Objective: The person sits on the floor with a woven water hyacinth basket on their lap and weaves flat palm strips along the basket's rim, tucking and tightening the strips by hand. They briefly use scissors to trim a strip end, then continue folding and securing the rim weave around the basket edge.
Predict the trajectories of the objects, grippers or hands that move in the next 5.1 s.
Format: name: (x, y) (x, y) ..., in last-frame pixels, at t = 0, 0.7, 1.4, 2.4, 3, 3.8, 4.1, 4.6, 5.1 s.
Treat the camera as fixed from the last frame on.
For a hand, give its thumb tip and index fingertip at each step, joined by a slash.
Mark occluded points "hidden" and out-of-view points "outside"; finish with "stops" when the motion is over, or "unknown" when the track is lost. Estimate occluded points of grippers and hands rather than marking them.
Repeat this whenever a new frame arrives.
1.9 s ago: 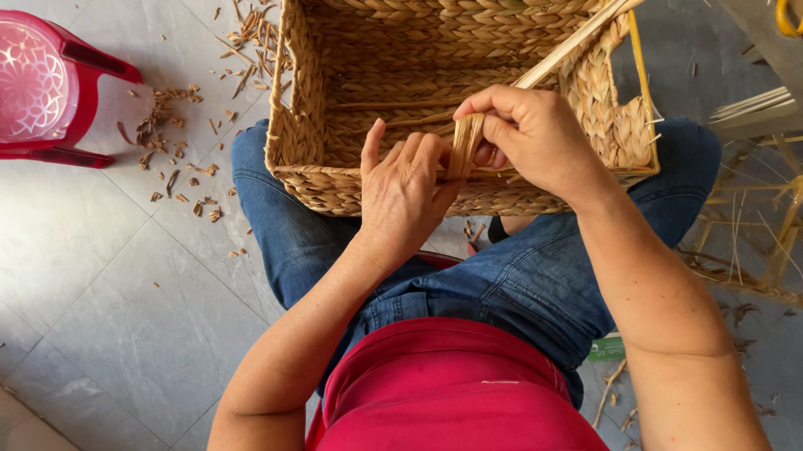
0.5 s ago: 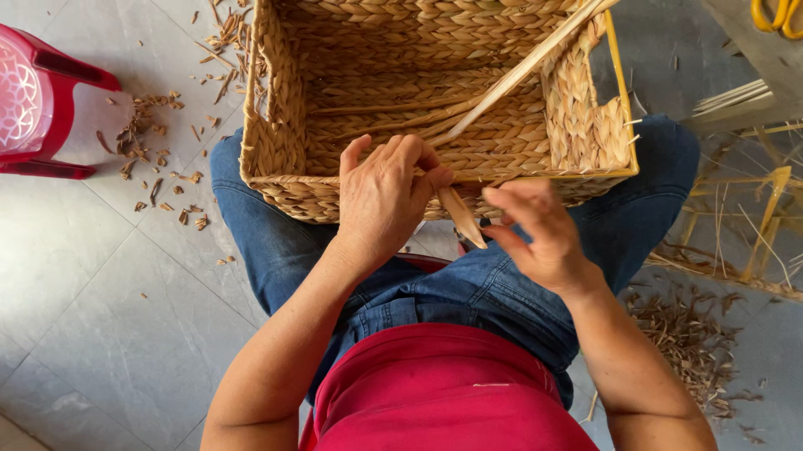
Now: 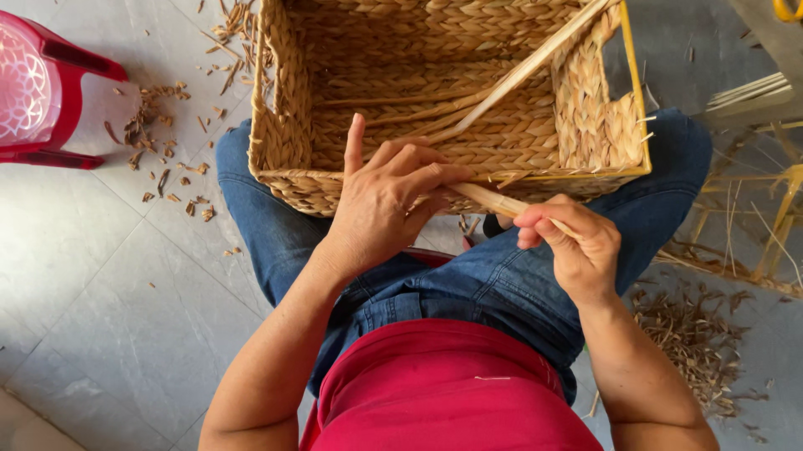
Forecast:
woven water hyacinth basket: (445, 90) (239, 205) (134, 339) (115, 360) (129, 352) (134, 348) (137, 342) (87, 391) (55, 424)
short tan weaving strip: (502, 204) (337, 313) (275, 422) (220, 450) (224, 438) outside (223, 450) outside outside
left hand: (452, 200)/(466, 170) (272, 321)/(265, 318) outside/(228, 443) outside outside outside outside outside outside
right hand: (540, 217)/(526, 215) (396, 305)/(386, 296) outside (250, 420)/(225, 388) (246, 402)/(234, 383) (261, 448)/(252, 435) (287, 405)/(290, 386) outside outside

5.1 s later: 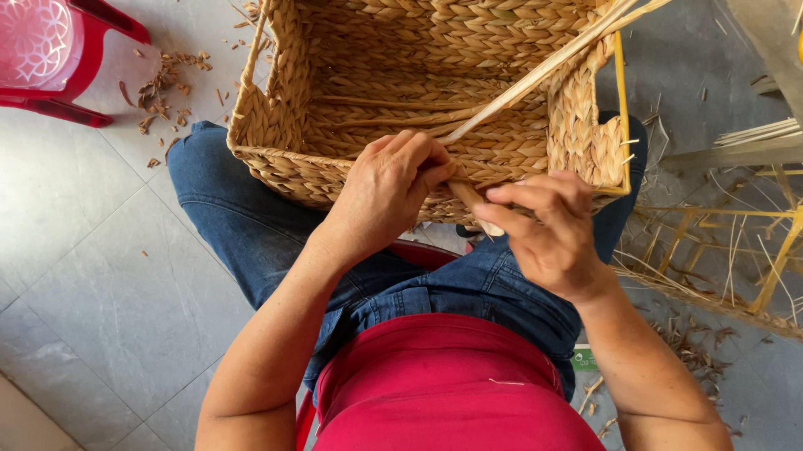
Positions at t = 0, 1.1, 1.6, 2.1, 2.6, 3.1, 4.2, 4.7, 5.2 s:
short tan weaving strip: (472, 203) (479, 129) (453, 152) (460, 132) (459, 139) (465, 129) (447, 173) (448, 174) (462, 178)
left hand: (446, 173)/(439, 165) (467, 167)/(458, 168) (454, 173)/(446, 166) (451, 177)/(441, 174) (446, 185)/(440, 180) (452, 176)/(444, 178) (457, 188)/(432, 184) (456, 195)/(438, 180) (452, 177)/(447, 177)
right hand: (502, 215)/(481, 206) (498, 143)/(475, 126) (467, 140)/(460, 129) (493, 175)/(483, 167) (493, 164)/(499, 168) (472, 167)/(446, 152) (462, 168)/(458, 157) (468, 178)/(468, 170) (486, 189)/(483, 166)

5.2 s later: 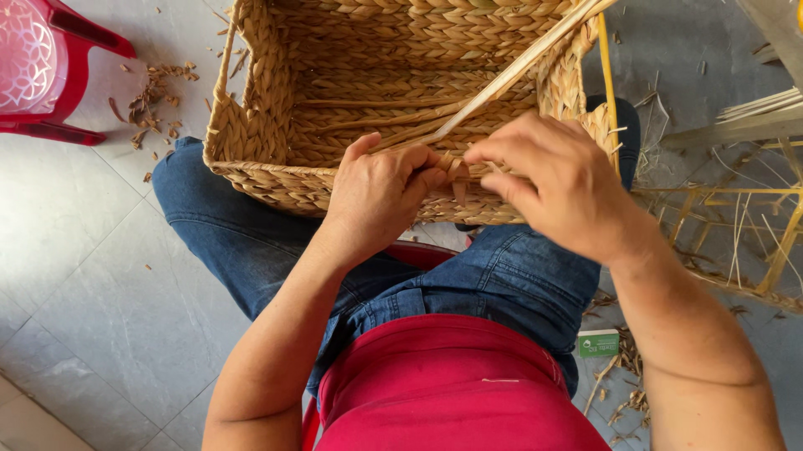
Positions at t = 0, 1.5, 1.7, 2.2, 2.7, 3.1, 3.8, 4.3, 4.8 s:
short tan weaving strip: (454, 170) (468, 164) (457, 166) (437, 221) (465, 235) (475, 226) (478, 222) stops
yellow-handled scissors: outside outside outside outside outside (786, 203) (598, 251) (590, 246) (656, 250)
left hand: (443, 170)/(439, 170) (451, 187)/(443, 178) (437, 188)/(431, 188) (404, 213)/(423, 213) (428, 225)/(448, 214) (468, 193)/(469, 154) (494, 187)/(475, 180) (501, 180)/(484, 175) (467, 153)/(462, 152)
right hand: (479, 180)/(474, 157) (452, 179)/(458, 169) (691, 68)/(663, 69) unknown

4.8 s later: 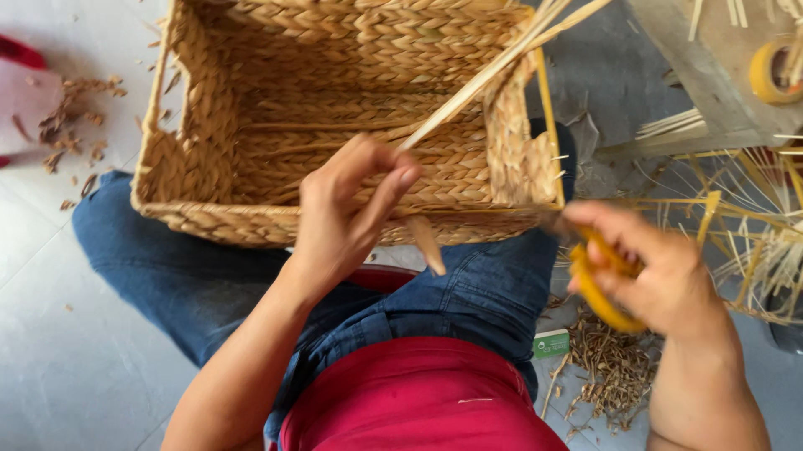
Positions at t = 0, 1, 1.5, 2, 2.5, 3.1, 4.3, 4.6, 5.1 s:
short tan weaving strip: (427, 244) (427, 244) (418, 252) (418, 188) (426, 190) (423, 199) (430, 213) (430, 209) (436, 216)
yellow-handled scissors: (590, 257) (698, 47) (716, 52) stops
left hand: (415, 175)/(410, 174) (346, 298)/(346, 285) (398, 245)/(404, 208) (422, 208)/(408, 194) (429, 205)/(422, 194) (428, 211)/(411, 200) (419, 201)/(418, 193) (416, 200)/(411, 194) (417, 214)/(420, 200)
right hand: (583, 262)/(581, 210) (679, 46)/(699, 26) (593, 163)/(602, 148) (422, 163)/(428, 147) (447, 169)/(430, 161) (440, 189)/(437, 179) (442, 220)/(445, 213) (437, 217)/(436, 215) (439, 222)/(444, 221)

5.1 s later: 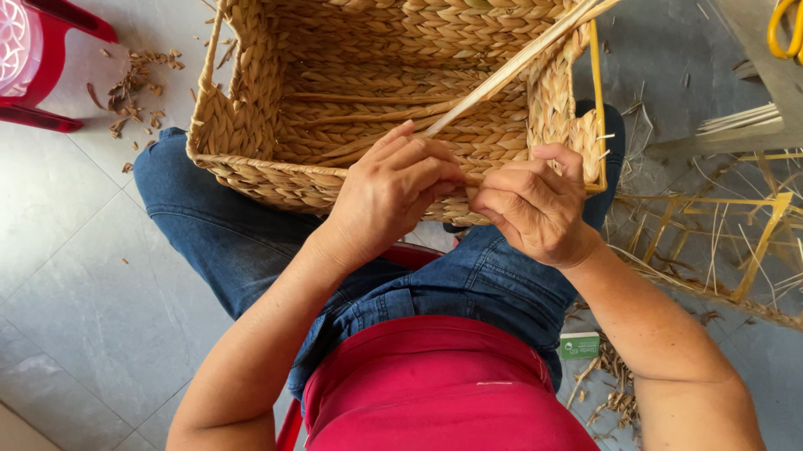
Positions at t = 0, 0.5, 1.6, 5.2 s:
woven water hyacinth basket: (399, 90) (400, 89) (394, 76) (403, 67)
short tan weaving strip: (472, 185) (471, 192) (469, 167) hidden
long pale palm strip: (508, 70) (508, 70) (508, 70) (701, 238)
left hand: (453, 188)/(457, 174) (452, 178)/(451, 167) (453, 172)/(457, 165) (456, 122)/(451, 118)
right hand: (474, 200)/(479, 198) (476, 198)/(482, 185) (465, 181)/(469, 147) (784, 198)/(784, 193)

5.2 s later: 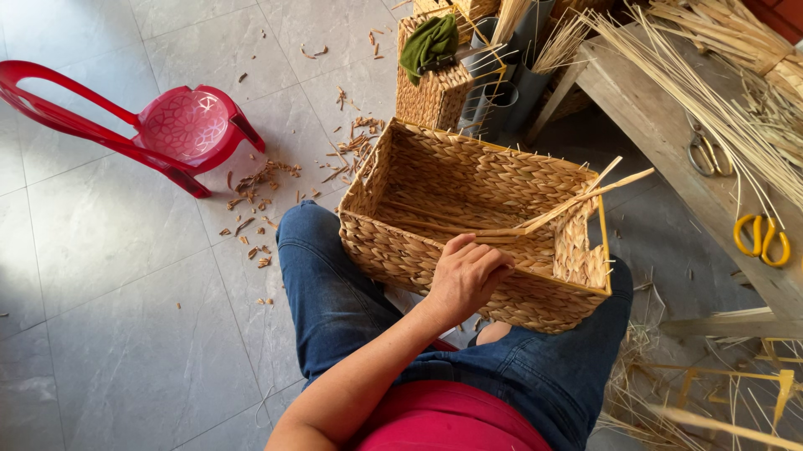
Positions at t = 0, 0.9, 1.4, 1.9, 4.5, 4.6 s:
long pale palm strip: (728, 427) (594, 305) (582, 310) (540, 296) (602, 224) (582, 220)
left hand: (510, 268)/(506, 264) (493, 282)/(505, 271) (481, 288)/(499, 281) (505, 288)/(500, 280) (500, 288)/(498, 281) (499, 286)/(497, 280)
right hand: outside/(802, 402) (635, 336)/(643, 330) (604, 327)/(608, 318) (541, 331)/(557, 306) unknown

